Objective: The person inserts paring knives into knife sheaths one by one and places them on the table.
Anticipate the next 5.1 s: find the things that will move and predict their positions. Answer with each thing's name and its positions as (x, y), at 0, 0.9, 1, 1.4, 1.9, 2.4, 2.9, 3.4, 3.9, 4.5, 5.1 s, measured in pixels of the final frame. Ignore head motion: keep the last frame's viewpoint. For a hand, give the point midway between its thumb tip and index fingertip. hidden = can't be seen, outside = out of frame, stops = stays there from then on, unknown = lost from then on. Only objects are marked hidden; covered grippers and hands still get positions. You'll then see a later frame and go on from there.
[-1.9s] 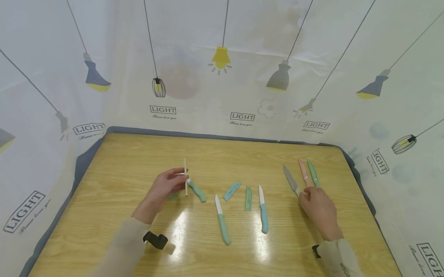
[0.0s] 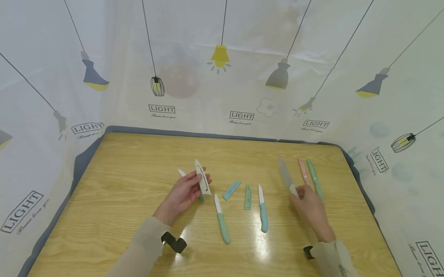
beige knife sheath: (203, 178) (209, 175) (210, 175) (207, 176) (205, 173) (204, 172) (205, 172) (205, 170) (209, 170) (211, 172) (212, 173)
beige-handled steel knife: (293, 189) (260, 190) (257, 191) (251, 193) (245, 201) (241, 206) (240, 208) (239, 209) (234, 211) (232, 211) (231, 207)
left hand: (204, 170) (206, 164) (207, 164) (206, 164) (205, 164) (205, 163) (205, 163) (205, 163) (210, 163) (212, 165) (214, 166)
right hand: (290, 189) (257, 189) (255, 190) (249, 192) (243, 201) (239, 205) (238, 207) (237, 208) (232, 208) (230, 208) (229, 205)

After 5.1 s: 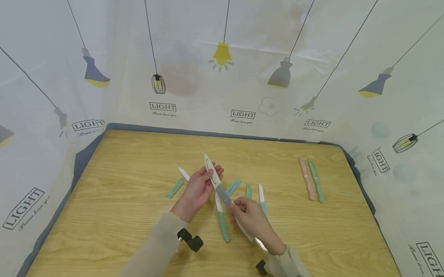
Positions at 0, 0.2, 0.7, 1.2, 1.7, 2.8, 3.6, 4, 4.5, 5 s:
beige knife sheath: (212, 172) (212, 172) (214, 172) (215, 173) (216, 174) (218, 179) (291, 165) stops
beige-handled steel knife: (231, 206) (231, 204) (229, 201) (228, 197) (226, 194) (229, 195) (295, 179) stops
left hand: (214, 165) (215, 165) (216, 165) (217, 166) (218, 167) (221, 172) (184, 166) (176, 171) (179, 183) (182, 185)
right hand: (230, 204) (230, 202) (228, 199) (226, 195) (225, 192) (228, 194) (292, 185) (291, 183) (291, 182) (276, 180)

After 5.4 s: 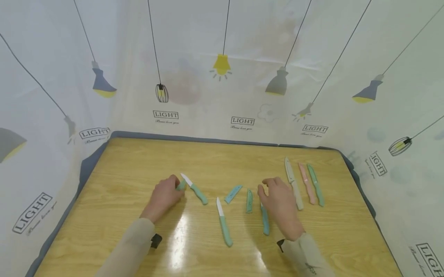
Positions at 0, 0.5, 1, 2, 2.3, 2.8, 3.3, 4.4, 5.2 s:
mint green knife sheath: (182, 185) (179, 181) (173, 180) (175, 184) (177, 185) (185, 184) (200, 186) (214, 184) (213, 181)
mint green paring knife: (194, 189) (194, 189) (194, 189) (196, 189) (199, 189) (211, 190) (226, 195) (231, 213) (230, 213)
left hand: (183, 185) (183, 174) (176, 173) (178, 177) (181, 178) (190, 177) (204, 179) (215, 176) (215, 175)
right hand: (260, 183) (226, 184) (204, 187) (200, 191) (201, 192) (210, 188) (224, 192) (228, 207) (228, 209)

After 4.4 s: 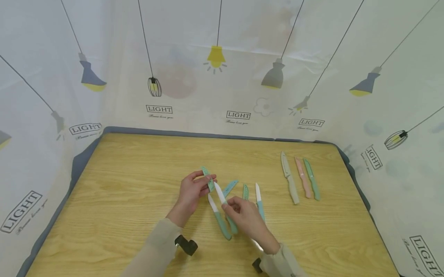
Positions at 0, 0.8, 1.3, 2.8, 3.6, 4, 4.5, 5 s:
mint green paring knife: (226, 209) (226, 209) (226, 209) (223, 205) (222, 202) stops

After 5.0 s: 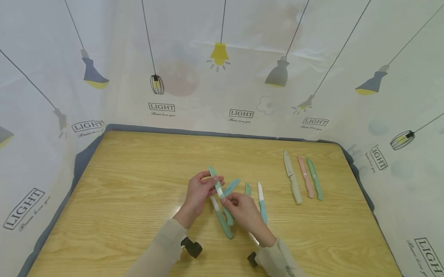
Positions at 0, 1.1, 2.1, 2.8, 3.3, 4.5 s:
mint green knife sheath: (215, 178) (230, 176) (271, 162) stops
mint green paring knife: (223, 199) (237, 192) (275, 173) stops
left hand: (218, 173) (217, 173) (197, 173) (203, 172) (222, 173) (232, 182)
right hand: (223, 199) (237, 191) (274, 179) (276, 177) (271, 180) (269, 194)

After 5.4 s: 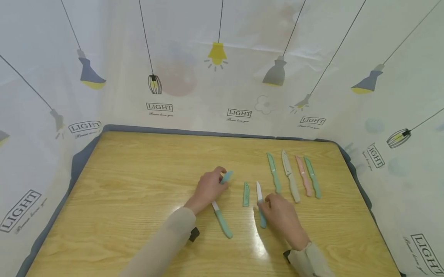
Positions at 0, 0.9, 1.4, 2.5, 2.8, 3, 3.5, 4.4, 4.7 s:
light blue knife sheath: (226, 178) (212, 179) (209, 180) (211, 176) (212, 176) (214, 176) (215, 175) (217, 175) (219, 176)
light blue paring knife: (261, 205) (262, 204) (264, 202) (241, 204) (236, 209) (234, 209) (233, 210) (231, 207) (230, 205)
left hand: (227, 176) (214, 173) (211, 173) (214, 170) (215, 169) (216, 169) (218, 169) (220, 170) (222, 171)
right hand: (261, 199) (261, 203) (262, 203) (238, 200) (232, 201) (230, 202) (229, 204) (228, 201) (227, 199)

